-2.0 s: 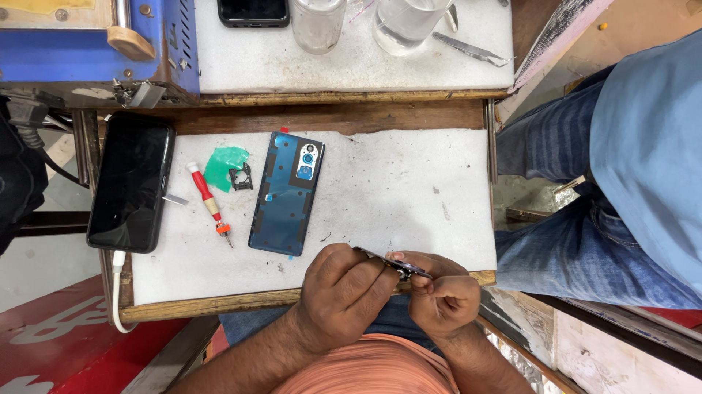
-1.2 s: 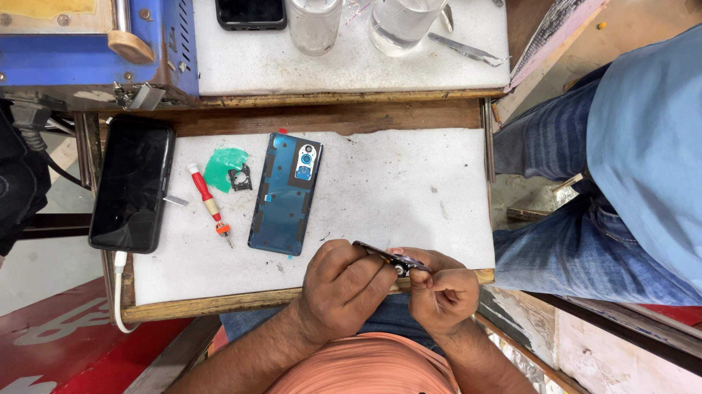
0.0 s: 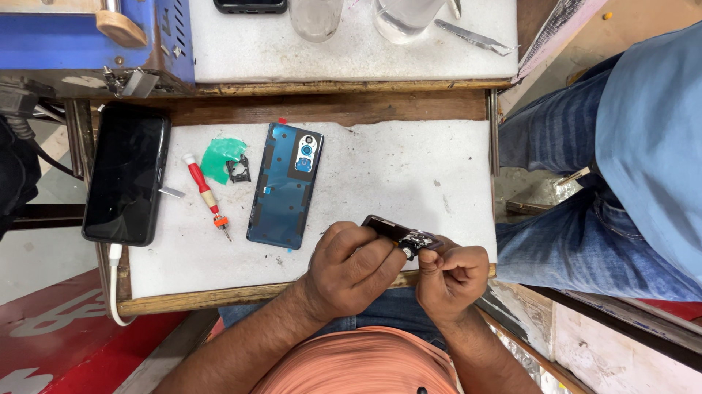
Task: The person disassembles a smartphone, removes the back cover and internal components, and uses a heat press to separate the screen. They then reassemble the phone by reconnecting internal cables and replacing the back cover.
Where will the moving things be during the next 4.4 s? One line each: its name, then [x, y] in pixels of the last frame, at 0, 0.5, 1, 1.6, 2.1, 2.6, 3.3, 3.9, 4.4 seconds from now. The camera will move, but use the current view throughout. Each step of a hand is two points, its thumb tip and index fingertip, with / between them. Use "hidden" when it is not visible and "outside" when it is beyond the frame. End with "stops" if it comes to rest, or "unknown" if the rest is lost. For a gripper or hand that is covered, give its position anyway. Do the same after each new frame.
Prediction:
purple phone back cover with flex cable: [397, 241] [402, 216] [406, 203] [403, 204] [398, 205] [387, 209] [379, 214] [378, 218] [386, 228]
left hand: [403, 259]/[403, 251] [397, 229]/[408, 212] [410, 199]/[412, 190] [406, 200]/[418, 184] [407, 207]/[406, 196] [384, 185]/[375, 156] [369, 189]/[362, 182] [382, 225]/[382, 212] [390, 231]/[379, 200]
right hand: [426, 254]/[446, 261] [432, 223]/[448, 230] [432, 201]/[449, 203] [428, 202]/[446, 204] [425, 202]/[439, 202] [417, 204]/[427, 201] [399, 211]/[402, 217] [398, 215]/[398, 219] [403, 221]/[403, 227]

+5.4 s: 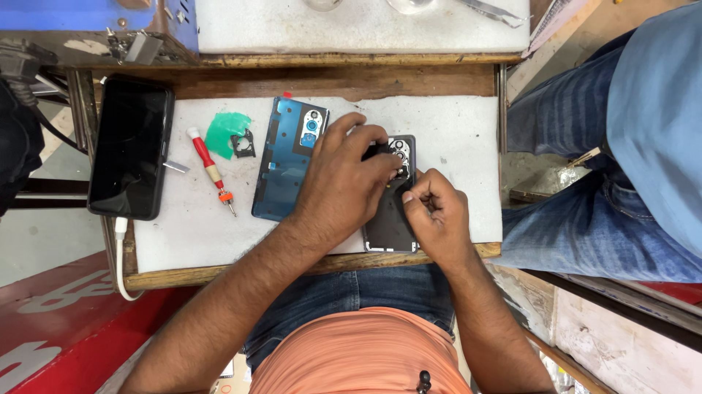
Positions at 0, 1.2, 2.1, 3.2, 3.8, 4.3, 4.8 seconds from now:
purple phone back cover with flex cable: [389, 194] [386, 196] [385, 192] [387, 197] [441, 178] [434, 171] [420, 158]
left hand: [386, 175]/[394, 163] [390, 196]/[395, 182] [390, 183]/[390, 170] [375, 195]/[372, 183] [359, 137]/[361, 140] [377, 154]/[372, 119] [427, 222]/[408, 138]
right hand: [408, 194]/[415, 203] [406, 201]/[411, 207] [404, 201]/[411, 205] [405, 212]/[411, 213] [461, 181]/[465, 189] [452, 179]/[457, 186] [437, 175]/[437, 180]

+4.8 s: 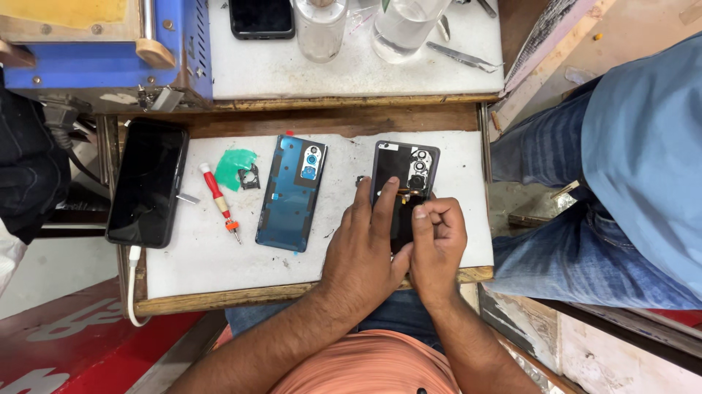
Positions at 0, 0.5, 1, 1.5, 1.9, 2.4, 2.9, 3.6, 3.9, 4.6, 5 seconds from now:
purple phone back cover with flex cable: [403, 195] [380, 200] [362, 217] [388, 199] [387, 201] [386, 202] [384, 206] [382, 196] [382, 194] [388, 197] [389, 200]
left hand: [411, 253]/[389, 179] [393, 243]/[370, 155] [320, 251]/[399, 208] [395, 246]/[365, 176] [393, 236]/[376, 188] [390, 231]/[398, 204] [386, 230]/[392, 210] [390, 236]/[372, 194] [389, 235]/[371, 189] [394, 244]/[380, 189] [380, 229]/[365, 182]
right hand: [419, 209]/[419, 214] [457, 249]/[454, 224] [463, 245]/[464, 228] [424, 223]/[419, 191] [410, 214]/[405, 191] [408, 217]/[404, 196] [405, 221]/[399, 203] [405, 211]/[408, 180] [402, 210]/[406, 177] stops

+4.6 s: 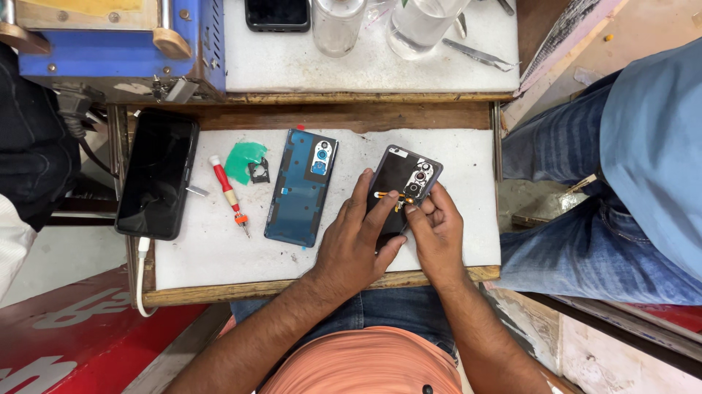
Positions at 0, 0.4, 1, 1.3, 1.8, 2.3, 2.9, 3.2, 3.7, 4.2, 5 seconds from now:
purple phone back cover with flex cable: [399, 197] [400, 201] [400, 203] [403, 200] [397, 204] [397, 217] [396, 197] [373, 210] [378, 219] [407, 214] [413, 220]
left hand: [403, 244]/[392, 190] [391, 229]/[377, 183] [394, 227]/[382, 180] [391, 224]/[384, 182] [400, 225]/[404, 197] [394, 232]/[397, 211] [403, 236]/[392, 178] [339, 205]/[397, 184] [361, 228]/[393, 190] [408, 250]/[409, 212] [408, 249]/[415, 221]
right hand: [410, 207]/[411, 176] [413, 208]/[414, 173] [418, 209]/[436, 159] [418, 214]/[442, 161] [412, 225]/[430, 178] [416, 231]/[430, 188] [440, 212]/[441, 172] [453, 208]/[456, 182] [438, 208]/[451, 177] [423, 223]/[418, 209] [423, 229]/[419, 216]

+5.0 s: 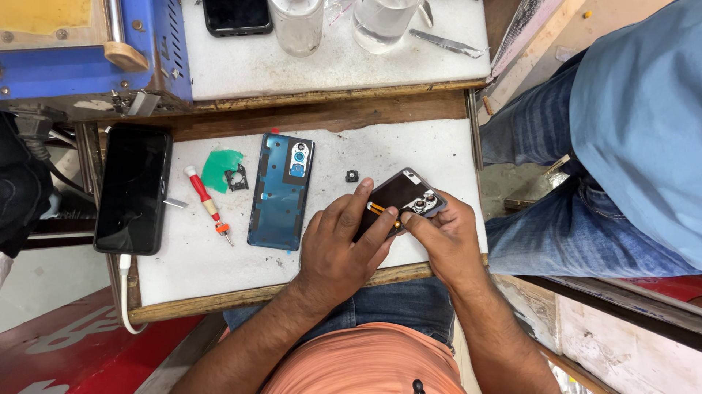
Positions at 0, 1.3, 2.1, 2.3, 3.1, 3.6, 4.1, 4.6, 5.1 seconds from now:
purple phone back cover with flex cable: [395, 208] [387, 204] [380, 213] [380, 218] [397, 222] [395, 224] [370, 211] stops
left hand: [393, 238]/[394, 208] [390, 223]/[370, 175] [378, 186]/[379, 178] [381, 191]/[380, 180] [397, 227]/[395, 207] [398, 234]/[400, 216] [368, 196]/[365, 174] [371, 190]/[363, 161] [370, 186]/[362, 157]
right hand: [407, 217]/[402, 204] [427, 178]/[412, 170] [412, 173]/[395, 176] [417, 175]/[398, 175] [438, 198]/[415, 194] [437, 210]/[416, 203] [395, 207]/[395, 174] [388, 195]/[384, 171] [387, 201]/[386, 164]

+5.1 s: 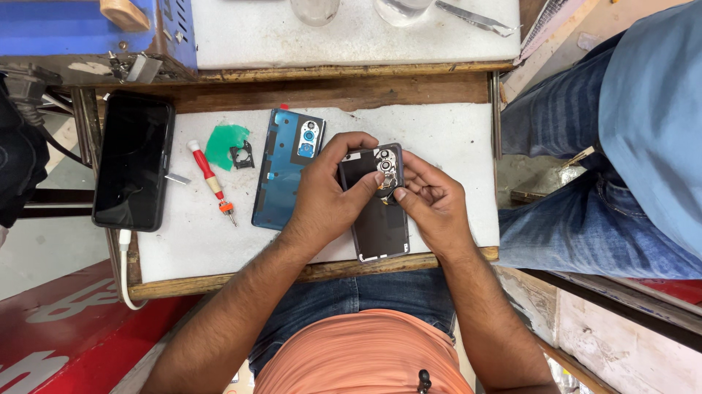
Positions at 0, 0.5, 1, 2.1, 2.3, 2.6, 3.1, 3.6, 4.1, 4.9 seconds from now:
purple phone back cover with flex cable: [375, 202] [376, 205] [375, 202] [388, 214] [388, 217] [390, 220] [390, 217] [393, 219] [395, 224] [380, 221]
left hand: [381, 176]/[374, 144] [380, 176]/[377, 147] [369, 166]/[374, 153] [386, 182]/[390, 163] [387, 188]/[391, 170] [391, 190]/[394, 173] [389, 190]/[393, 172] [394, 193]/[398, 175] [391, 189]/[392, 167] [373, 180]/[378, 161]
right hand: [397, 192]/[398, 152] [399, 192]/[399, 152] [399, 193]/[398, 156] [403, 184]/[400, 162] [405, 190]/[403, 169] [406, 187]/[401, 175] [403, 184]/[401, 175] [409, 189]/[405, 177] [411, 187]/[406, 172] [413, 195]/[407, 165]

